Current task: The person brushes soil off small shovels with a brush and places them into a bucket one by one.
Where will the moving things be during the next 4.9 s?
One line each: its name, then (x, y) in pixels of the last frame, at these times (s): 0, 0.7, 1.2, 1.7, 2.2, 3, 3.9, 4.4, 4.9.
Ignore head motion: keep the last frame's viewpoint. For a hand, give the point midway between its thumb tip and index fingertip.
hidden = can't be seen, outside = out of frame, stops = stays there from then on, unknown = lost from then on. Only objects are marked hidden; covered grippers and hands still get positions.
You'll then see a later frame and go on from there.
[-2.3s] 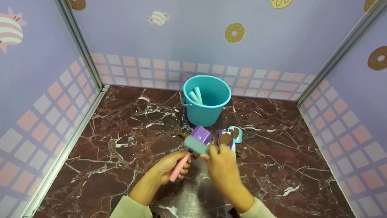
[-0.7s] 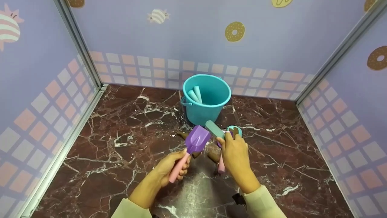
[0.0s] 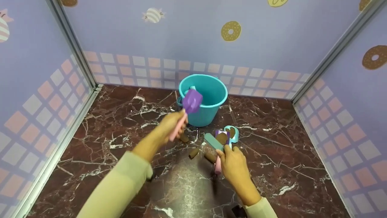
purple shovel with pink handle: (187, 112) (196, 95) (199, 102) (196, 101) (192, 100) stops
purple shovel with pink handle: (221, 145) (221, 145) (221, 145) (221, 145) (221, 145) (221, 145) (225, 145) (216, 139) (194, 139)
teal cleaning brush: (215, 143) (212, 146) (212, 146) (216, 146) (231, 141) (234, 140) (239, 141) (239, 139) (231, 139)
round brown soil clump: (222, 139) (222, 139) (222, 139) (222, 139) (222, 139) (222, 139) (222, 139) (217, 132) (199, 134)
left hand: (184, 116) (189, 97) (192, 91) (196, 96) (190, 126) (204, 146) (214, 146) (208, 138) (183, 136)
right hand: (219, 150) (217, 153) (218, 153) (222, 152) (234, 149) (238, 147) (242, 148) (241, 147) (235, 148)

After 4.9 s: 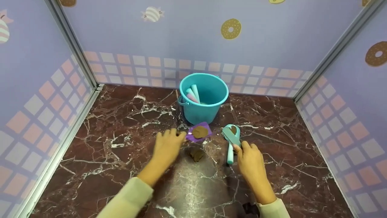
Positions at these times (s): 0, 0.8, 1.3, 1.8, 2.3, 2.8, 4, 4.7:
purple shovel with pink handle: (192, 136) (190, 138) (189, 139) (188, 140) stops
teal cleaning brush: (232, 137) (200, 140) (200, 137) (209, 133) (195, 139) (214, 131) (198, 140) (209, 130)
left hand: (183, 135) (179, 137) (181, 140) (180, 140) (183, 142) (181, 143) (183, 143) (180, 143)
right hand: (236, 146) (205, 146) (205, 144) (214, 140) (201, 144) (216, 138) (204, 147) (212, 140)

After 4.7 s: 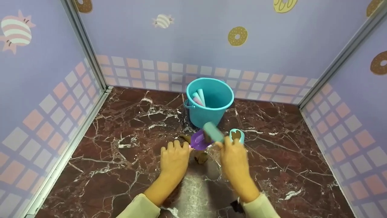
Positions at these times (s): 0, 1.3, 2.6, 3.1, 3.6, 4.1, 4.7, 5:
purple shovel with pink handle: (195, 144) (196, 145) (196, 146) (194, 148) (190, 152) (192, 153) stops
teal cleaning brush: (215, 133) (206, 141) (203, 145) (221, 136) (215, 137) (201, 146) (215, 136) (197, 152)
left hand: (186, 145) (188, 147) (186, 147) (184, 149) (185, 153) (187, 155) (186, 159) (185, 158)
right hand: (218, 142) (212, 147) (210, 151) (226, 144) (220, 147) (206, 153) (219, 145) (205, 157)

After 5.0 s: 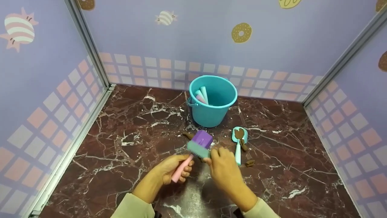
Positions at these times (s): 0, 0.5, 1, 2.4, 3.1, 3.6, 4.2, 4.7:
purple shovel with pink handle: (193, 154) (193, 157) (191, 156) (191, 153) (196, 121) (202, 98) (209, 100) (207, 103)
teal cleaning brush: (200, 150) (218, 135) (201, 147) (223, 133) (228, 135) (221, 140) stops
left hand: (188, 156) (187, 159) (186, 158) (185, 156) (190, 126) (193, 97) (200, 94) (209, 94)
right hand: (208, 155) (222, 143) (209, 154) (228, 142) (233, 143) (226, 148) stops

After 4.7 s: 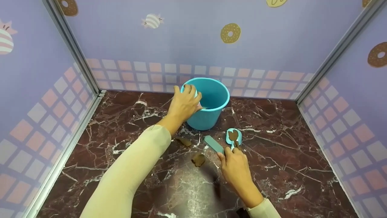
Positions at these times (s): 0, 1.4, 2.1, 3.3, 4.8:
light blue shovel: (233, 145) (233, 145) (231, 143) (228, 142) (188, 154)
teal cleaning brush: (215, 145) (235, 142) (246, 140) (251, 142) (197, 148)
flat brown soil clump: (233, 135) (233, 135) (233, 136) (234, 137) (202, 143)
left hand: (199, 97) (202, 137) (232, 147) (221, 141) (182, 149)
right hand: (220, 153) (239, 151) (251, 150) (255, 151) (203, 154)

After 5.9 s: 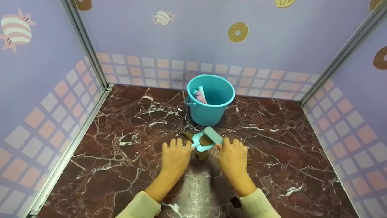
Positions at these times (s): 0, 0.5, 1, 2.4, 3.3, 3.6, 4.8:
teal cleaning brush: (214, 136) (205, 139) (213, 135) (215, 137) (211, 136) (207, 139) (223, 134)
flat brown soil clump: (206, 140) (212, 136) hidden hidden hidden hidden hidden
right hand: (219, 143) (211, 145) (217, 142) (219, 144) (216, 143) (213, 144) (229, 140)

